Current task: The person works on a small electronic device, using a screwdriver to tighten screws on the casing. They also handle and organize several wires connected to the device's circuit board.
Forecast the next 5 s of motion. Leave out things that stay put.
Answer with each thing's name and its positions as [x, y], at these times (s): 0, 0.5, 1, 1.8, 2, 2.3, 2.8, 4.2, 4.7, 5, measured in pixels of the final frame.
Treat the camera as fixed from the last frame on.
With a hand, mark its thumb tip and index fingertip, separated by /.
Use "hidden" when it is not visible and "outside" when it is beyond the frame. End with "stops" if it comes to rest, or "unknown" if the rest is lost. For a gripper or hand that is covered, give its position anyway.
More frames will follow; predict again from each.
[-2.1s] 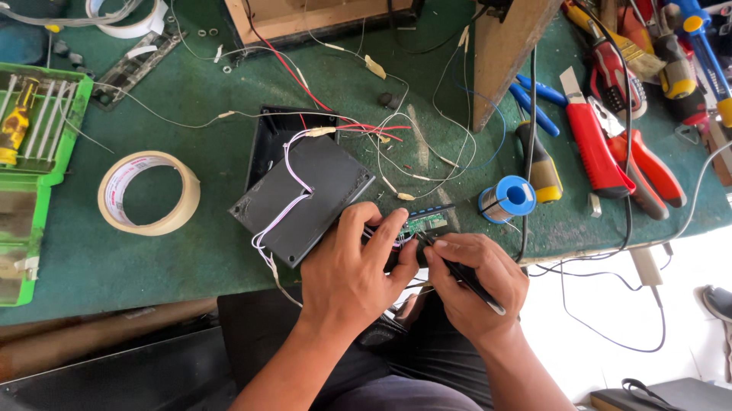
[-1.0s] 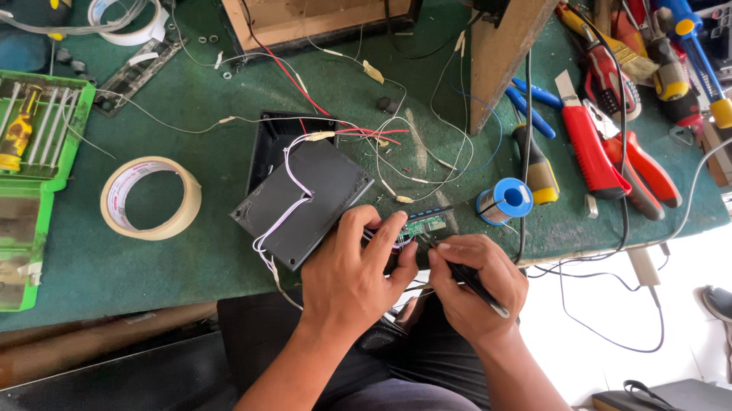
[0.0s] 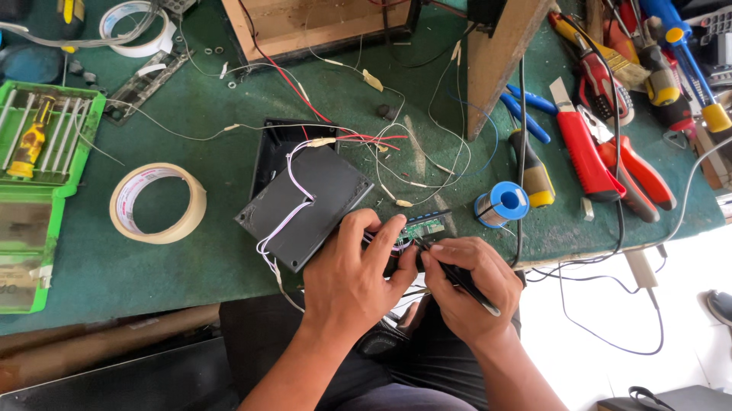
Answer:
black tweezers: [457, 277] [457, 278] [463, 275] [462, 272] [464, 271] [479, 251] [478, 242] [476, 241] [492, 243] [640, 197]
right hand: [426, 253]/[436, 254] [427, 253]/[437, 256] [434, 252]/[443, 255] [431, 250]/[442, 253] [433, 252]/[443, 254] [440, 244]/[453, 230] [439, 240]/[447, 228] [441, 240]/[448, 231] [453, 241]/[465, 230] [623, 169]/[635, 158]

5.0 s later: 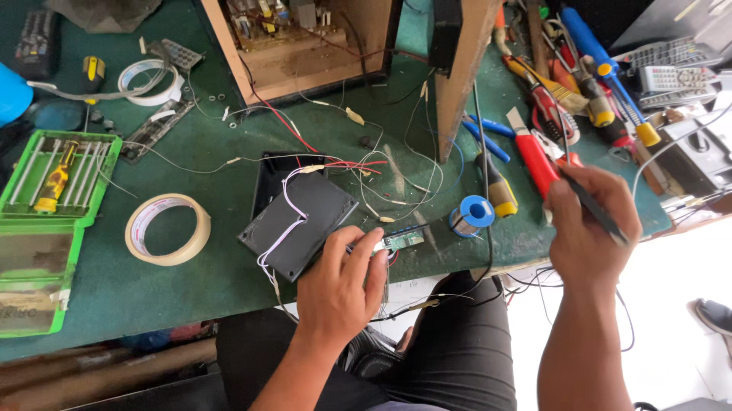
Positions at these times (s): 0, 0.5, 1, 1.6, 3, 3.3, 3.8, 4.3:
black tweezers: [590, 205] [539, 197] [515, 166] stops
green circuit board with black faceplate: [398, 240] [393, 255] [409, 267] [407, 244] [390, 200] [386, 188] [386, 192] [381, 192]
black plastic casing lid: [297, 223] [297, 223] [306, 227] [294, 204] [268, 185] [253, 174] [275, 154] [270, 136]
left hand: [381, 253]/[379, 231] [356, 297]/[360, 283] [312, 271]/[277, 225] [296, 242]/[261, 205] [221, 191]/[225, 186] [209, 175]/[227, 195] [252, 174]/[243, 143] [245, 140]/[251, 102]
right hand: [561, 180]/[569, 170] [521, 186]/[528, 178] [408, 270]/[400, 234] [409, 246]/[408, 224] [385, 221]/[408, 204] [375, 209]/[401, 196] [373, 206]/[399, 191] [369, 213]/[397, 198]

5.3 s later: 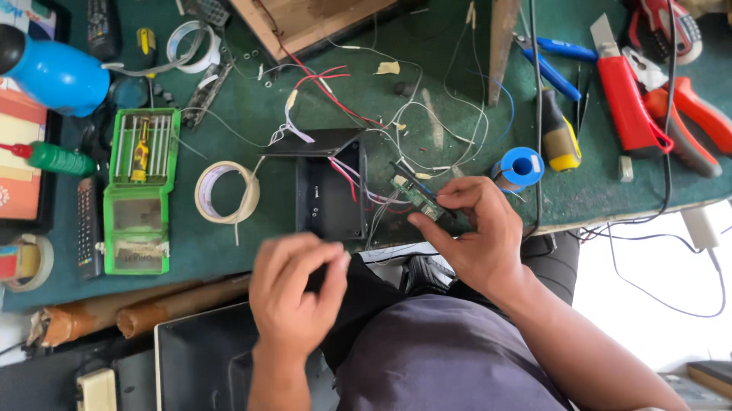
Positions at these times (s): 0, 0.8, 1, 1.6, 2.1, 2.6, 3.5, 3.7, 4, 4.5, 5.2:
green circuit board with black faceplate: [421, 194] [421, 185] [418, 178] [428, 170] stops
bunch of thin grey wires: [374, 225] [370, 229] [369, 228] [372, 223] [372, 227] [373, 236] [403, 240] [398, 242] [429, 242] [392, 252] [393, 204]
left hand: [341, 252]/[337, 250] [359, 256]/[357, 254] [355, 248]/[358, 238] [363, 224]/[363, 211] [365, 228]/[360, 217] [374, 232]/[372, 224] [390, 296]/[392, 275] [358, 291]/[366, 282] [370, 294]/[372, 299] [371, 257]/[372, 249] [329, 203]/[330, 190]
right hand: [413, 217]/[449, 207] [418, 200]/[452, 192] [421, 201]/[444, 179] [410, 299]/[398, 301] [404, 313]/[373, 311] [382, 291]/[384, 279] [389, 279]/[391, 274] [385, 294]/[384, 274] [409, 328]/[381, 311] [413, 254]/[393, 246] [413, 209]/[416, 214]

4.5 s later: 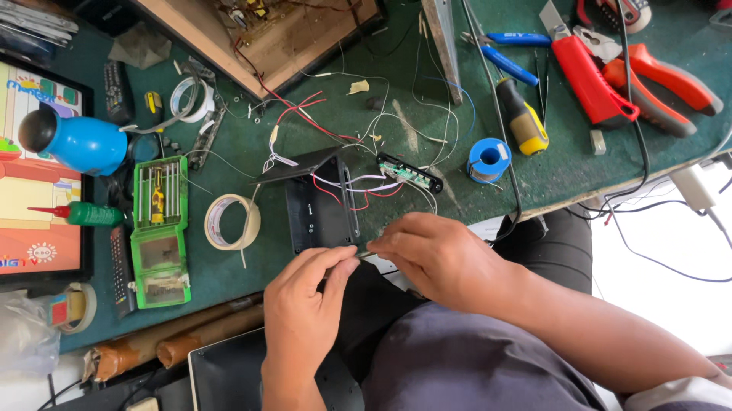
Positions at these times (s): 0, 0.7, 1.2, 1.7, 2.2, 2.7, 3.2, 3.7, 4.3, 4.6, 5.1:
green circuit board with black faceplate: [409, 175] [409, 175] [409, 175] [409, 175] [409, 175] [409, 175] [379, 186] [376, 185] [378, 181] [376, 182] [378, 191]
bunch of thin grey wires: [368, 252] [374, 209] [358, 216] [348, 215] [347, 217] [328, 227] [321, 227] [336, 234] [354, 225] [357, 225] [310, 220]
left hand: [351, 259]/[353, 252] [311, 217]/[311, 205] [341, 223]/[329, 216] [337, 223]/[333, 212] [332, 221]/[331, 221] [305, 222]/[301, 228] [272, 221]/[271, 229] [320, 222]/[317, 220] [316, 211]/[320, 215] [340, 222]/[331, 201] [197, 215]/[200, 216]
right hand: [388, 252]/[371, 247] [393, 211]/[397, 216] [371, 222]/[377, 229] [358, 217]/[357, 213] [368, 217]/[366, 214] [336, 260]/[332, 261] [360, 233]/[354, 228] [357, 231]/[353, 222] [374, 229]/[373, 206] [373, 229]/[374, 204] [412, 193]/[405, 155]

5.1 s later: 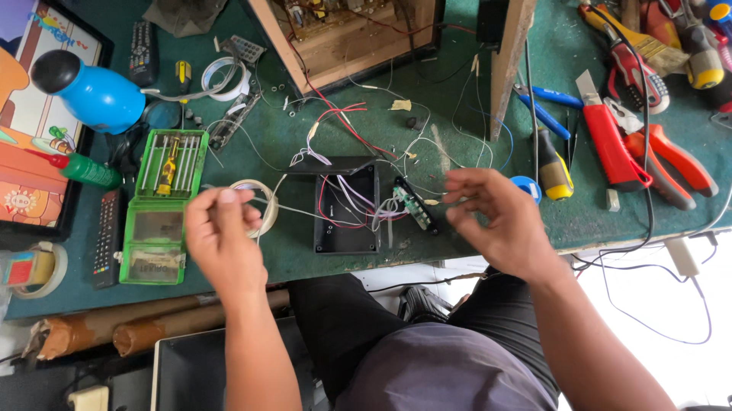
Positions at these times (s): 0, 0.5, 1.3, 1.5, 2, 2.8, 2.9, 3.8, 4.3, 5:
green circuit board with black faceplate: [414, 205] [413, 208] [425, 197] [415, 202] [424, 193] [421, 193] [417, 193] [413, 197] [410, 197] [389, 210]
bunch of thin grey wires: [337, 221] [335, 233] [381, 216] [369, 217] [380, 218] [360, 217] [357, 216] [359, 212] [326, 195] [324, 210]
left hand: [226, 194]/[229, 195] [227, 219]/[224, 217] [362, 223]/[362, 223] [331, 213]/[333, 212] [357, 217]/[355, 206] [297, 220]/[289, 221] [288, 219]/[278, 220] [329, 198]/[328, 200] [240, 188]/[240, 185] [242, 216]/[225, 206]
right hand: [446, 214]/[449, 177] [423, 238]/[424, 207] [433, 224]/[449, 206] [426, 227]/[439, 213] [435, 217]/[452, 201] [427, 221]/[441, 214] [424, 221]/[436, 217] [419, 227]/[427, 226] [413, 225]/[419, 225] [394, 246]/[403, 239]

